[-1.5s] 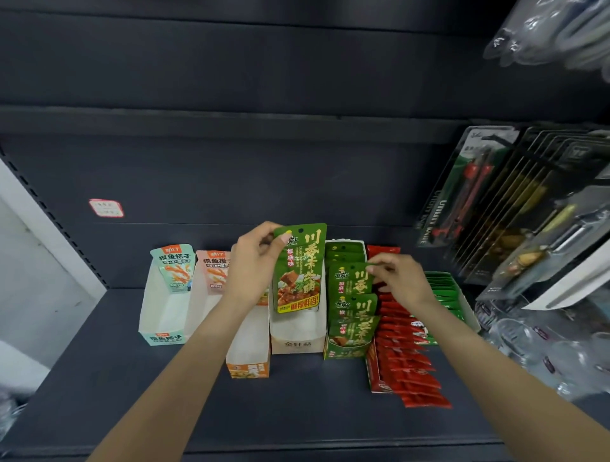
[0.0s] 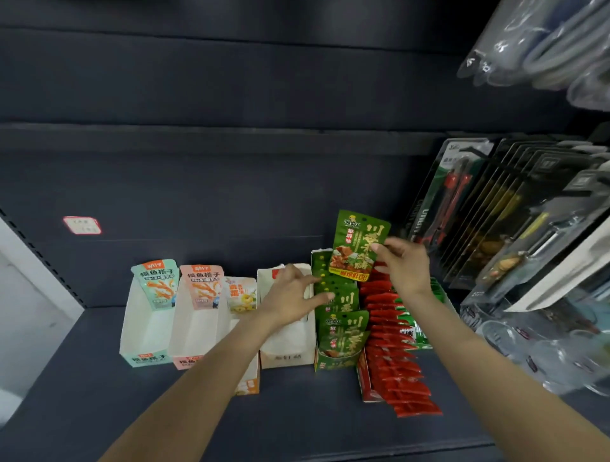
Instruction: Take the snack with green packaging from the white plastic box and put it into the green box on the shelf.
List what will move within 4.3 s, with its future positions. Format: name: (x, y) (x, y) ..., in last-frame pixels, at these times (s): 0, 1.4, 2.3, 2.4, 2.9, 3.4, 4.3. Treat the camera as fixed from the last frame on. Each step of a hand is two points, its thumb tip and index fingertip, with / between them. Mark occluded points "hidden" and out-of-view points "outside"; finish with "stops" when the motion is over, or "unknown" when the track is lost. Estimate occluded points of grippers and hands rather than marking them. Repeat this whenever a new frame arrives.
green snack packet: (358, 246) (337, 287) hidden hidden hidden hidden hidden
left hand: (330, 294)/(321, 278) (322, 306)/(326, 295) (268, 287)/(266, 276) (251, 318)/(247, 305) outside outside outside
right hand: (373, 244)/(370, 243) (350, 273)/(341, 272) (320, 297)/(312, 279) (311, 329)/(303, 305) outside outside outside

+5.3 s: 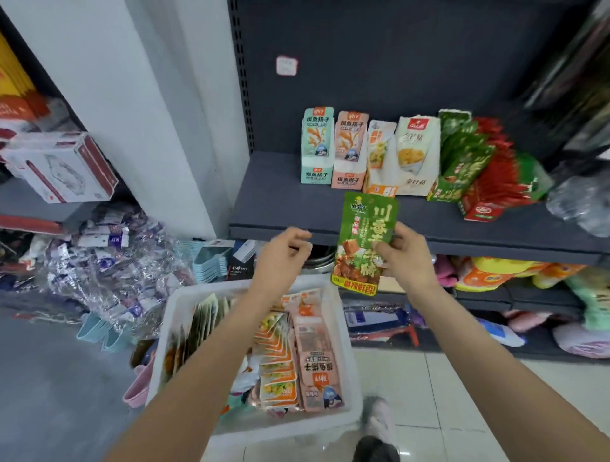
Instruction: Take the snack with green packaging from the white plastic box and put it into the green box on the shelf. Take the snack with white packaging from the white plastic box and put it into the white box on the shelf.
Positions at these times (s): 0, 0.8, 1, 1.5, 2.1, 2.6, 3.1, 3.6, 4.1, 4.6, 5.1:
green snack packet: (364, 243) (496, 95) (488, 97) (454, 137) (449, 146) (449, 150) (451, 146) hidden hidden hidden hidden
white enoki mushroom snack packet: hidden hidden hidden hidden hidden hidden hidden hidden hidden (169, 382) (130, 388)
left hand: (304, 244)/(311, 237) (477, 150)/(452, 125) (474, 158)/(457, 136) (465, 158)/(457, 138) (468, 155)/(454, 119) (472, 155)/(454, 122) (459, 131)/(455, 123) (405, 144)/(403, 140) (293, 302)/(293, 301) (156, 403)/(152, 378) (100, 386)/(106, 395)
right hand: (373, 241)/(370, 237) (530, 82)/(538, 85) (524, 79)/(516, 91) (480, 121)/(486, 122) (476, 123)/(469, 119) (478, 127)/(471, 125) (477, 121)/(470, 117) (442, 152)/(432, 147) (352, 291)/(343, 285) (208, 350)/(207, 318) (173, 380)/(180, 337)

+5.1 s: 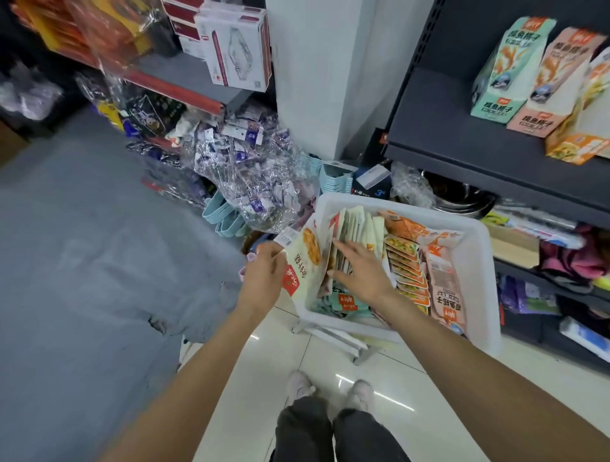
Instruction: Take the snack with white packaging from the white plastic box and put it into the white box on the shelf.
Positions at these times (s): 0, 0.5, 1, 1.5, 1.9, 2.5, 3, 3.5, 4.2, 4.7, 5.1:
white enoki mushroom snack packet: (301, 262) (270, 278) (243, 274) (260, 236) (386, 207) outside outside outside outside outside outside
white enoki mushroom snack packet: hidden hidden (311, 275) (326, 236) (481, 218) outside outside outside hidden hidden hidden
left hand: (280, 252)/(282, 261) (241, 260)/(245, 260) (233, 252)/(237, 248) (247, 216)/(247, 203) (397, 170)/(405, 164) outside outside outside outside outside outside
right hand: (329, 269)/(334, 236) (327, 287)/(313, 265) (321, 259)/(323, 252) (354, 218)/(359, 208) (537, 194)/(535, 199) outside outside outside outside outside outside

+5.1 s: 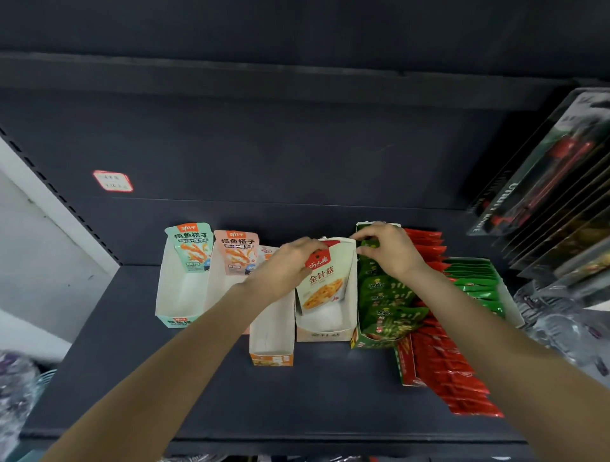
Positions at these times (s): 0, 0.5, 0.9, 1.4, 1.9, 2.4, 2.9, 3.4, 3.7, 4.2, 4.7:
white enoki mushroom snack packet: (324, 278) (324, 275) (322, 279) (322, 290) stops
left hand: (312, 267)/(328, 242) (322, 253)/(337, 228) (302, 253)/(305, 239) outside outside outside outside outside outside outside outside
right hand: (356, 248)/(349, 237) (355, 248)/(350, 232) (344, 254)/(331, 242) outside outside outside outside outside outside outside outside

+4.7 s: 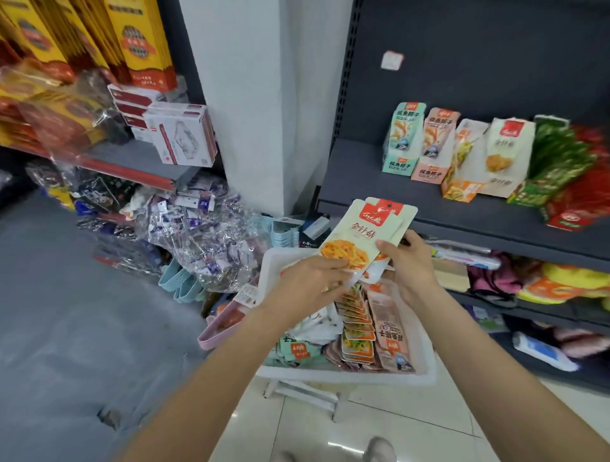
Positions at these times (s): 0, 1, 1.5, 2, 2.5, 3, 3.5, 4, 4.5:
white enoki mushroom snack packet: (355, 240) (566, 175) (535, 122) (523, 126) (510, 141) (502, 153) stops
white enoki mushroom snack packet: (389, 233) outside (564, 106) (539, 117) (523, 131) (514, 143) hidden hidden hidden
left hand: (343, 287)/(350, 275) (568, 142)/(563, 142) (537, 99)/(538, 97) (515, 106)/(515, 105) (508, 109)/(511, 106) (502, 119)/(502, 118) (509, 119)/(506, 117) (454, 220)/(458, 216) (312, 305)/(311, 300)
right hand: (376, 243)/(381, 232) (609, 150)/outside (565, 105)/(562, 99) (554, 112)/(549, 105) (541, 118)/(538, 115) (531, 124)/(526, 122) (533, 125)/(526, 119) (486, 221)/(472, 213) (367, 290)/(355, 284)

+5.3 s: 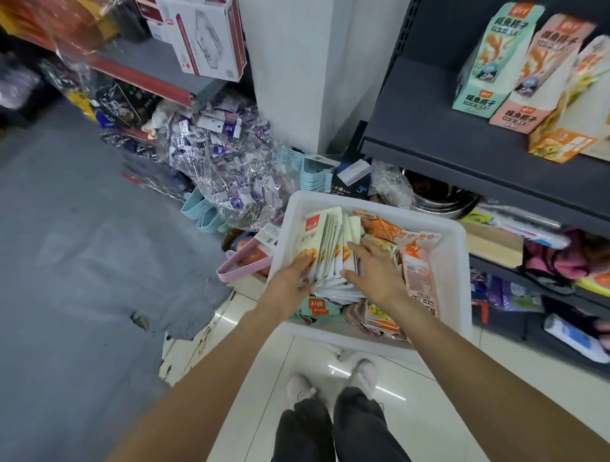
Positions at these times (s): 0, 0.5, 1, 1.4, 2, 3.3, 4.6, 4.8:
white enoki mushroom snack packet: (310, 240) (337, 240) (374, 241) (374, 214) (532, 183) outside outside outside
white enoki mushroom snack packet: hidden (309, 237) (313, 242) (302, 235) (535, 185) outside outside outside
left hand: (310, 283)/(310, 251) (329, 279)/(344, 259) (320, 286)/(315, 252) (287, 219)/(292, 213) (497, 178)/(503, 173) outside outside outside
right hand: (343, 267)/(350, 238) (349, 236)/(347, 234) (390, 241)/(389, 229) (391, 213)/(388, 198) (566, 203)/(566, 185) outside outside outside

